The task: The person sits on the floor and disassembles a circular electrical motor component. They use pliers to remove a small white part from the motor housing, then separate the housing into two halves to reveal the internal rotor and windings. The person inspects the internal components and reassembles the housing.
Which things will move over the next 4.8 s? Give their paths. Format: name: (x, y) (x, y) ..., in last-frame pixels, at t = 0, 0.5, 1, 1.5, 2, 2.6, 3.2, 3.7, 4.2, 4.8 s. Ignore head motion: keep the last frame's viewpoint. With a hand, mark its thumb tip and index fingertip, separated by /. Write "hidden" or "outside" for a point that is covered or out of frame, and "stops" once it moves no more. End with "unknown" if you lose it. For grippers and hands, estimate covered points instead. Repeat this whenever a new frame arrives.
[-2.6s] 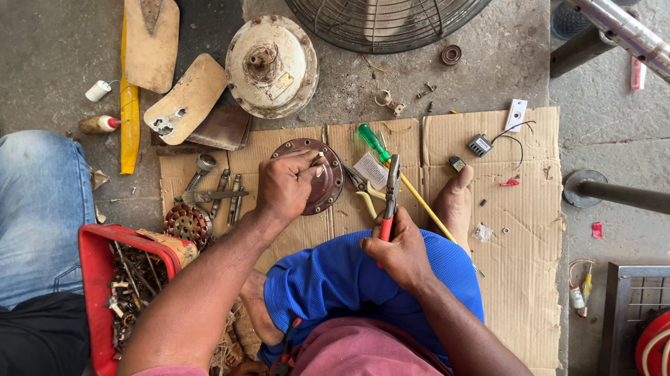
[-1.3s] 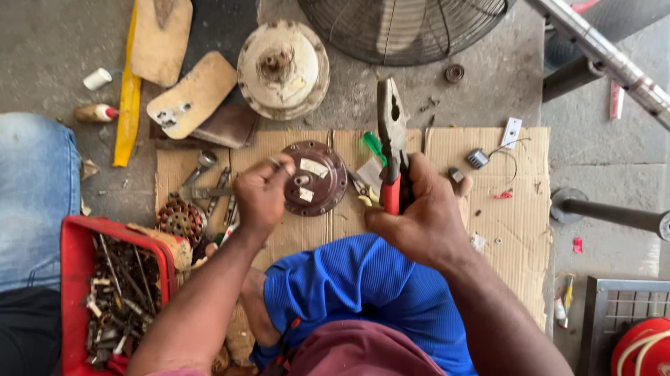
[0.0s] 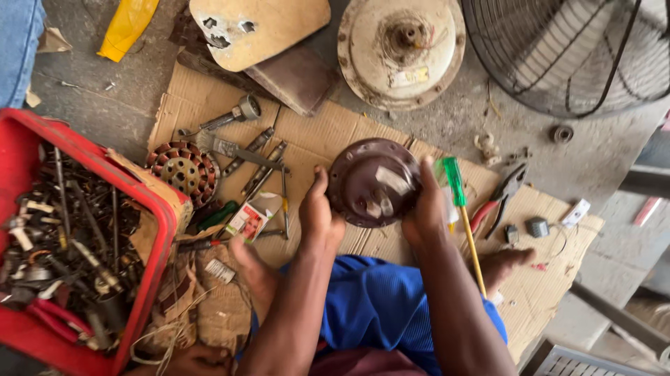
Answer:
maroon motor cover: (374, 183) (376, 182) (378, 195) stops
maroon motor housing with windings and shaft: (374, 185) (376, 186) (378, 197) (422, 244) (395, 272) (395, 273) (389, 272) (395, 265) (397, 266) (396, 258)
small metal washer: hidden hidden hidden hidden hidden hidden (400, 264) (425, 264) (423, 248) (420, 230)
left hand: (317, 166)/(334, 161) (329, 171)/(327, 144) (362, 178)/(336, 157) (336, 203)/(362, 180) (355, 244)/(369, 236) (356, 245)/(370, 240) (354, 247)/(369, 239) (350, 242)/(374, 238) (348, 241)/(371, 235) (349, 235)/(374, 238)
right hand: (426, 159)/(404, 159) (406, 204)/(429, 158) (401, 194)/(410, 174) (573, 245)/(486, 179) (469, 266)/(454, 230) (462, 270)/(442, 247) (402, 280)/(417, 244) (420, 281)/(425, 238) (414, 272)/(432, 236) (412, 244)/(415, 218)

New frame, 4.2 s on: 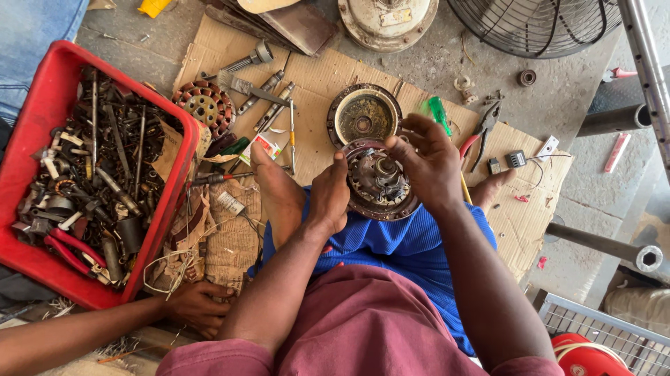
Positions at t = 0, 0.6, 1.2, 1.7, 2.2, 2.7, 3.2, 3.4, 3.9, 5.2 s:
maroon motor housing with windings and shaft: (379, 180) (378, 174) (378, 175) (376, 177) (385, 185) (416, 200) (428, 203) (430, 205) (419, 207) (396, 189)
small metal washer: (399, 136) (397, 128) (398, 128) (409, 153) (413, 190) hidden hidden hidden hidden hidden
left hand: (337, 152)/(357, 159) (338, 149)/(359, 161) (339, 150)/(358, 165) (342, 153)/(358, 154) (353, 166)/(365, 158) (410, 223)/(406, 182) (418, 234)/(405, 185) (419, 236)/(406, 187) (410, 241)/(397, 193) (368, 197)/(367, 163)
right hand: (392, 141)/(405, 120) (390, 137)/(393, 120) (385, 138)/(400, 133) (400, 163)/(404, 150) (420, 194)/(420, 183) (482, 216)/(467, 215) (508, 230)/(466, 230) (506, 231)/(463, 231) (473, 231)/(451, 244) (482, 171)/(437, 156)

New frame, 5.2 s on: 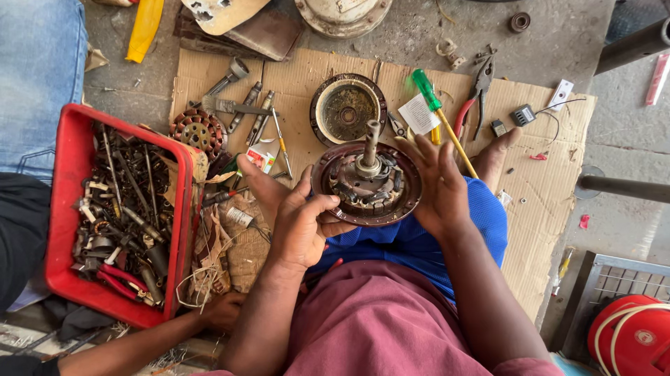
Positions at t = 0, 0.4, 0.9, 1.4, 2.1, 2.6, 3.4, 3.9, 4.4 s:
maroon motor housing with windings and shaft: (366, 183) (379, 179) (401, 186) (408, 188) (404, 191) (399, 193) (391, 164) (399, 168) (395, 172)
left hand: (331, 198)/(332, 163) (342, 187)/(354, 164) (381, 202)/(346, 164) (394, 207)/(351, 165) (379, 200)/(353, 172) (358, 175)/(368, 170) (375, 165)/(368, 170) (360, 149)/(345, 120) (380, 130)/(358, 118)
right hand: (454, 145)/(415, 136) (442, 141)/(394, 144) (453, 143)/(396, 139) (461, 141)/(404, 135) (464, 144)/(407, 130) (458, 145)/(409, 132) (453, 149)/(404, 132) (467, 156)/(399, 137) (461, 157)/(390, 144)

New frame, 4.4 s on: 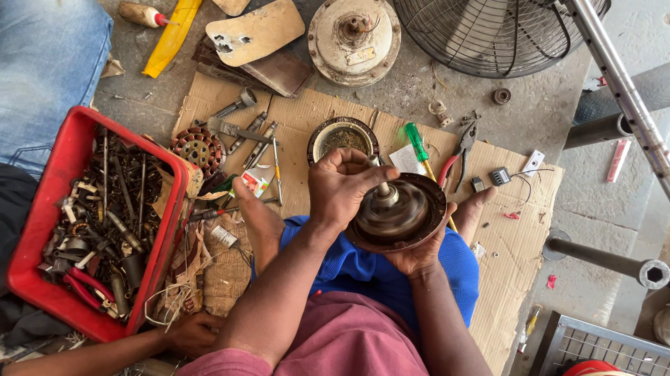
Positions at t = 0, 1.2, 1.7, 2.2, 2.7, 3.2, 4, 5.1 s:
maroon motor cover: (343, 142) (343, 142) (343, 142) (343, 142) (343, 142) (343, 142) (352, 142) (424, 88)
maroon motor housing with windings and shaft: (396, 211) (351, 122) (318, 108) (355, 166) (384, 189) (382, 186) (292, 165) (313, 170)
cream-rimmed metal rotor ring: (343, 142) (343, 142) (343, 142) (343, 142) (343, 142) (343, 142) (353, 142) (409, 102)
left hand: (388, 170)/(369, 157) (292, 7)/(294, 42) (246, 4)/(259, 32) (337, 80)/(326, 105) (375, 104)/(361, 126) (337, 152)/(343, 151) (268, 168)/(285, 157) (290, 171)/(306, 158)
right hand: (457, 205)/(392, 184) (360, 144)/(336, 175) (377, 148)/(353, 157) (392, 150)/(351, 182) (427, 191)/(381, 171) (445, 172)/(389, 153) (364, 155)/(375, 159) (437, 103)/(455, 89)

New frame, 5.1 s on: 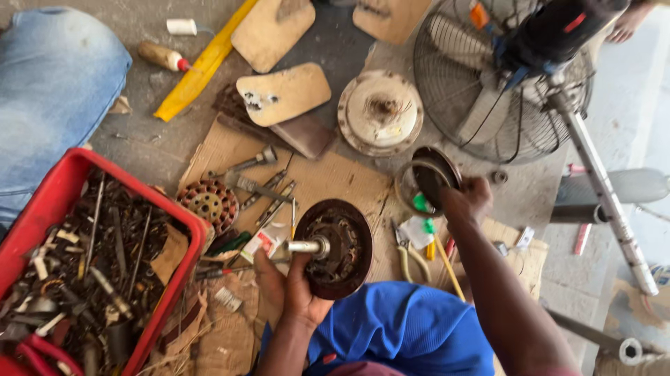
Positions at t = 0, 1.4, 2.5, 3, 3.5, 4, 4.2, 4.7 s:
maroon motor cover: (437, 179) (420, 201) (410, 211) stops
maroon motor housing with windings and shaft: (332, 249) (344, 248) (335, 238) (342, 235) (333, 238) (345, 238) (342, 241) (345, 244)
cream-rimmed metal rotor ring: (421, 188) (424, 200) (334, 236) (343, 232) (334, 237) (345, 239) stops
left hand: (308, 248)/(323, 233) (344, 251)/(331, 239) (309, 245)/(332, 246) (316, 245)/(328, 245) (311, 244)/(314, 239) (316, 233)/(319, 237) (314, 236)/(316, 235) (319, 240)/(319, 241)
right hand: (445, 192)/(462, 183) (398, 217)/(454, 180) (327, 248)/(367, 198) (334, 252)/(351, 220) (400, 237)/(398, 234) (368, 229)/(375, 220) (369, 232)/(368, 227) (373, 237)/(379, 232)

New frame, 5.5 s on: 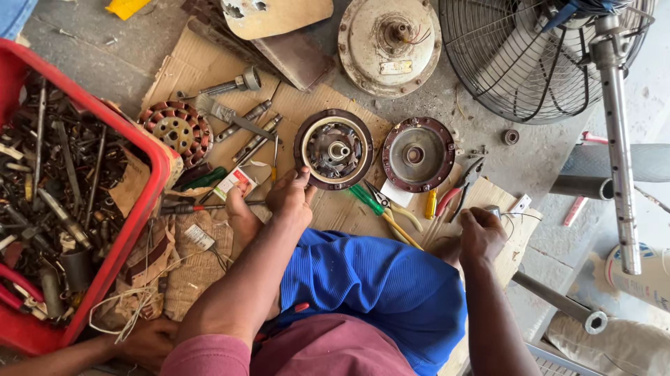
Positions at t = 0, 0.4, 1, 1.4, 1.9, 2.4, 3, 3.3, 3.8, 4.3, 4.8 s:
red-handled pliers: (462, 187) (462, 190) (477, 188) (398, 161) (357, 107) (344, 138) (396, 133) (464, 235) (479, 247) (457, 217) (461, 210)
maroon motor housing with windings and shaft: (334, 149) (336, 152) (332, 153) (333, 151) (330, 152) (333, 152) (334, 154) (332, 152) (333, 151) (336, 140) (342, 138)
cream-rimmed metal rotor ring: (334, 149) (336, 152) (333, 153) (334, 151) (331, 153) (333, 153) (336, 155) (333, 153) (334, 151) (339, 140) (344, 136)
left hand: (308, 170)/(300, 165) (313, 174)/(311, 174) (305, 169)/(306, 172) (302, 163)/(303, 168) (299, 168)/(305, 173) (303, 162)/(309, 170) (302, 161)/(305, 166) (292, 162)/(300, 165) (298, 162)/(304, 170) (298, 149)/(317, 159) (302, 147)/(324, 159)
right hand: (465, 212)/(470, 210) (444, 202)/(469, 197) (495, 199)/(491, 193) (434, 179)/(423, 168) (385, 148)/(376, 129) (373, 134)/(363, 140) (421, 145)/(399, 153) (479, 262)/(466, 246) (491, 256)/(483, 245) (448, 226)/(452, 224) (427, 202)/(422, 200)

